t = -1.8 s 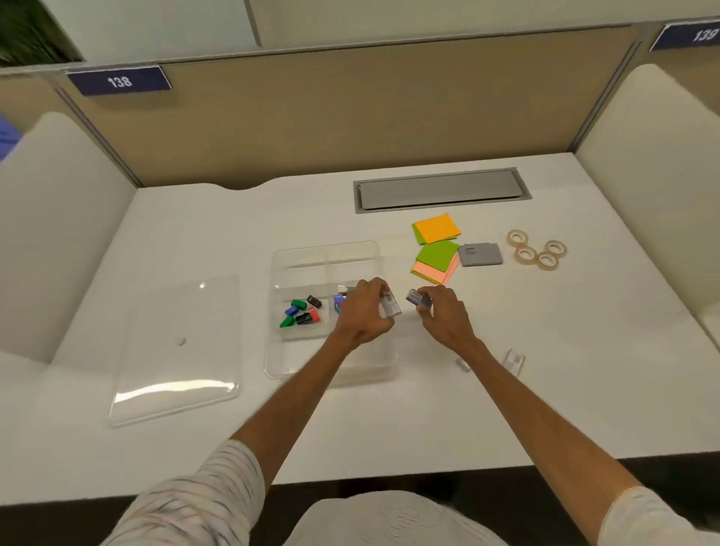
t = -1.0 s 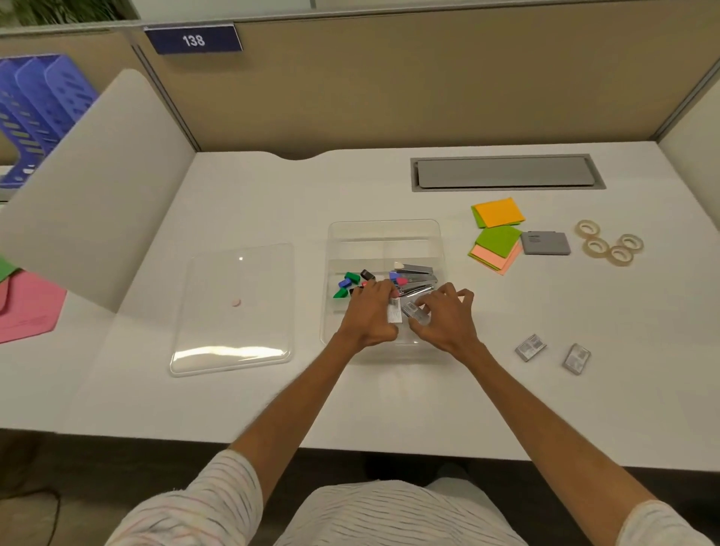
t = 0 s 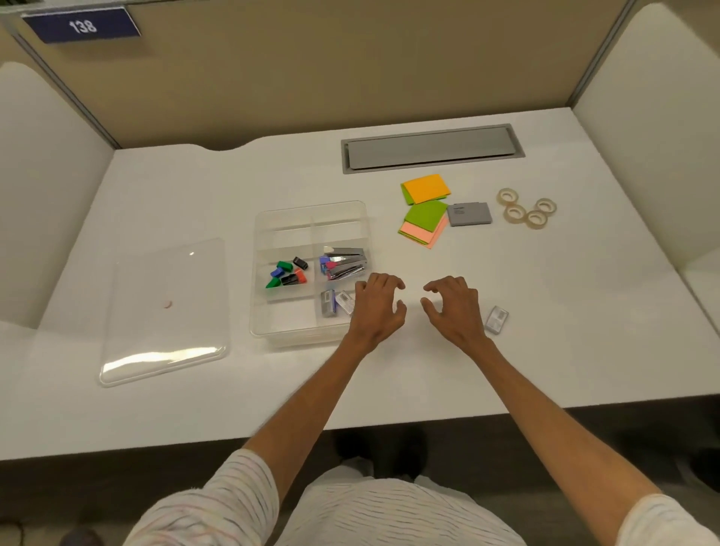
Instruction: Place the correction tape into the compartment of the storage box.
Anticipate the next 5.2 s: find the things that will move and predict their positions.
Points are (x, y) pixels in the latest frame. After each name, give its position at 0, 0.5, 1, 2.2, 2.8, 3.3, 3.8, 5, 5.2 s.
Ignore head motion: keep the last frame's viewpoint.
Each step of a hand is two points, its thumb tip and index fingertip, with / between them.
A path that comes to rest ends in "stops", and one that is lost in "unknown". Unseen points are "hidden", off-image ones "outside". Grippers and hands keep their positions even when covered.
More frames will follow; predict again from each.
correction tape case: (454, 316) (454, 316) (453, 322) (345, 291) (328, 297) (323, 294) hidden (329, 299) (329, 299)
correction tape case: (496, 320) (496, 320) (491, 321) (380, 288) (354, 293) (350, 294) (359, 298) stops
left hand: (399, 302)/(400, 288) (437, 330)/(459, 295) (455, 334)/(447, 310) (355, 304)/(335, 281) (335, 312)/(321, 285) (323, 308)/(316, 277) (336, 277)/(334, 269) (446, 256)/(436, 247) (467, 244)/(460, 237)
right hand: (426, 300)/(428, 290) (480, 326)/(491, 302) (487, 334)/(493, 308) (372, 300)/(381, 279) (347, 306)/(352, 281) (337, 304)/(344, 277) (360, 286)/(369, 263) (484, 251)/(499, 243) (513, 235)/(526, 229)

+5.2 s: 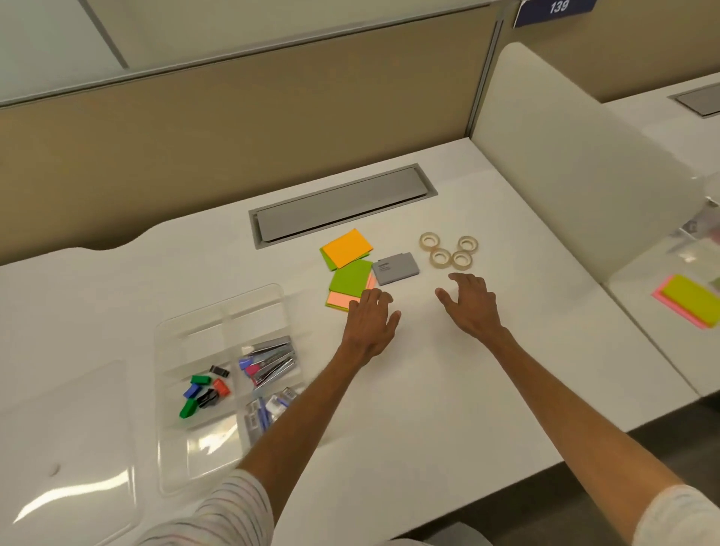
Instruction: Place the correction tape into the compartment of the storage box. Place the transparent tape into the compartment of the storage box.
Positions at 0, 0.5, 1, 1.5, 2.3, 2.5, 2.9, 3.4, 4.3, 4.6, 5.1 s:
transparent tape roll: (440, 258) (440, 258) (445, 259) (426, 270) (277, 312) (239, 335) (194, 393) (185, 439) hidden hidden (203, 445)
transparent tape roll: (461, 260) (461, 260) (465, 259) (452, 268) (321, 293) (289, 311) (240, 362) (213, 417) (231, 430) stops
left hand: (397, 310)/(389, 301) (431, 259)/(427, 251) (446, 268)/(441, 249) (435, 278)/(419, 261) (285, 319)/(265, 301) (245, 343)/(225, 326) (200, 403)/(178, 380) (190, 455)/(174, 427) (195, 443)/(182, 414) (213, 420)/(201, 397) (282, 356)/(271, 332)
right hand: (441, 290)/(452, 277) (467, 259)/(473, 247) (457, 271)/(460, 252) (447, 280)/(449, 258) (316, 308)/(316, 282) (284, 329)/(284, 302) (230, 380)/(231, 351) (199, 442)/(197, 407) (213, 429)/(209, 404) (230, 400)/(232, 381) (314, 344)/(318, 327)

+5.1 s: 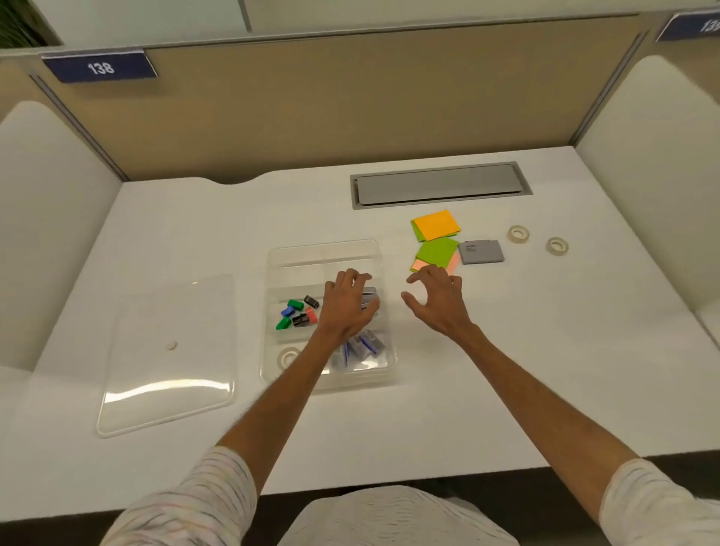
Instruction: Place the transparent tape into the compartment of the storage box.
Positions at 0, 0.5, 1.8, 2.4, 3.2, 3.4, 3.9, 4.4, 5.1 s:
transparent tape roll: (518, 233) (518, 233) (508, 236) (431, 245) (304, 313) (285, 327) (272, 354) (287, 365) (287, 365)
transparent tape roll: (557, 245) (557, 245) (541, 241) (472, 241) (358, 286) (332, 298) (310, 339) (307, 346) (307, 346)
left hand: (377, 297)/(369, 277) (458, 267)/(449, 252) (509, 243)/(510, 221) (442, 253)/(429, 232) (318, 317)/(298, 305) (300, 332)/(279, 318) (286, 360)/(266, 340) (296, 364)/(271, 336) (344, 314)/(334, 300)
right hand: (406, 294)/(411, 282) (496, 265)/(501, 256) (541, 249)/(543, 233) (470, 250)/(472, 234) (353, 300)/(351, 281) (324, 311)/(322, 288) (304, 356)/(296, 325) (316, 360)/(305, 323) (391, 304)/(392, 286)

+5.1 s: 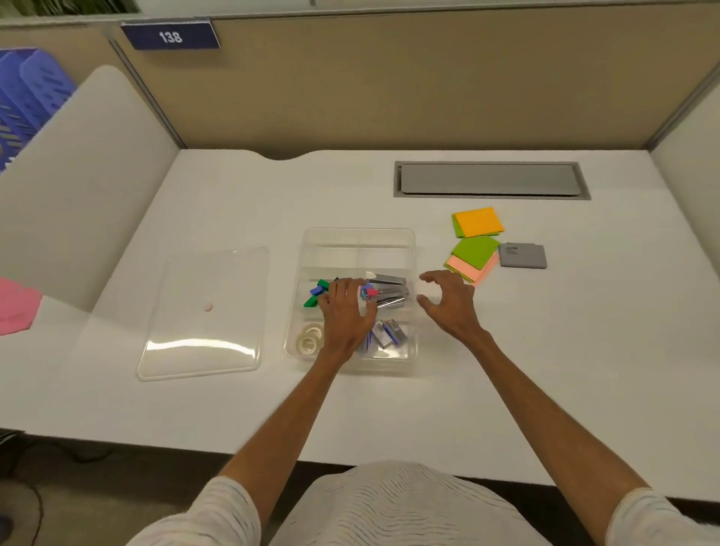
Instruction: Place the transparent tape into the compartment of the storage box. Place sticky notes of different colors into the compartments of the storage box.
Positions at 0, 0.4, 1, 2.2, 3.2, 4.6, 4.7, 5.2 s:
green sticky note pad: (476, 251) (476, 251) (476, 251) (472, 252) (448, 230) (386, 250) (387, 250) (383, 258)
left hand: (371, 300)/(363, 286) (442, 280)/(436, 267) (476, 264)/(455, 251) (462, 259)/(447, 254) (424, 231)/(419, 228) (359, 237)/(360, 234) (359, 239)/(362, 237) (362, 241)/(365, 230)
right hand: (420, 297)/(422, 279) (485, 279)/(488, 261) (504, 249)/(515, 237) (461, 262)/(491, 243) (453, 224)/(465, 215) (398, 249)/(412, 248) (399, 249)/(413, 247) (411, 242)/(421, 241)

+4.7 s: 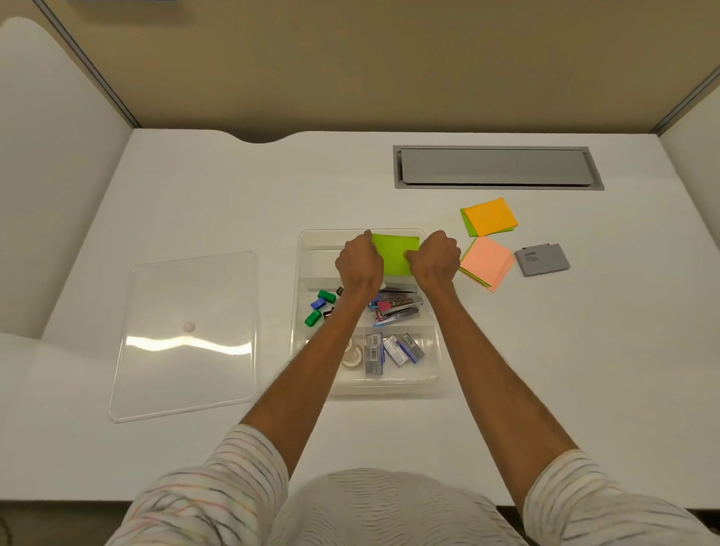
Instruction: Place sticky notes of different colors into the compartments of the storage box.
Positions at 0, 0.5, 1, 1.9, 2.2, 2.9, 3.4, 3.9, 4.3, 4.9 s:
pink sticky note pad: (486, 260) (486, 260) (486, 260) (494, 265) (499, 267) (522, 265) (520, 251) (509, 252) (489, 252) (416, 240)
green sticky note pad: hidden hidden hidden hidden hidden hidden hidden (482, 260) (450, 235) (322, 237)
left hand: (365, 246)/(366, 242) (368, 248)/(370, 234) (441, 252)/(437, 235) (486, 281)/(466, 260) (486, 285)/(467, 261) (490, 263)/(486, 267) (495, 251)/(501, 253) (484, 248)/(488, 253) (431, 236)/(436, 240) (301, 247)/(308, 248)
right hand: (410, 255)/(425, 252) (423, 248)/(433, 245) (492, 261)/(502, 256) (486, 272)/(512, 255) (493, 273)/(519, 257) (528, 260)/(534, 253) (523, 246)/(522, 238) (512, 243)/(511, 232) (502, 243)/(502, 236) (430, 230)/(430, 217)

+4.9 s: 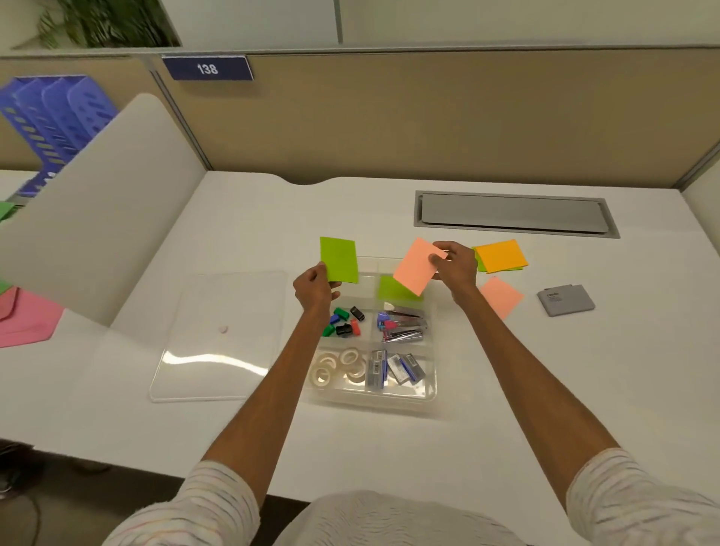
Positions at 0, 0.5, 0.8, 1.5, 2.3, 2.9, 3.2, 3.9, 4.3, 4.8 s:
pink sticky note pad: (420, 266) (376, 262) (399, 261) (402, 286) (416, 294) (416, 294) hidden hidden hidden hidden
green sticky note pad: (340, 259) (316, 269) (325, 270) (369, 270) (405, 280) (407, 285) (408, 288) stops
left hand: (321, 265)/(327, 268) (295, 273)/(302, 277) (305, 275)/(311, 275) (349, 272)/(353, 275) (384, 267)/(382, 271) (401, 293)/(391, 278) (393, 292)/(398, 286) (499, 290)/(486, 280) (508, 307)/(478, 284) (505, 308)/(483, 283)
right hand: (434, 258)/(436, 248) (391, 259)/(395, 250) (419, 259)/(419, 248) (420, 272)/(423, 289) (433, 274)/(435, 275) (422, 282)/(424, 282) (421, 279)/(427, 283) (512, 267)/(522, 267) (505, 259)/(530, 257) (506, 261)/(528, 253)

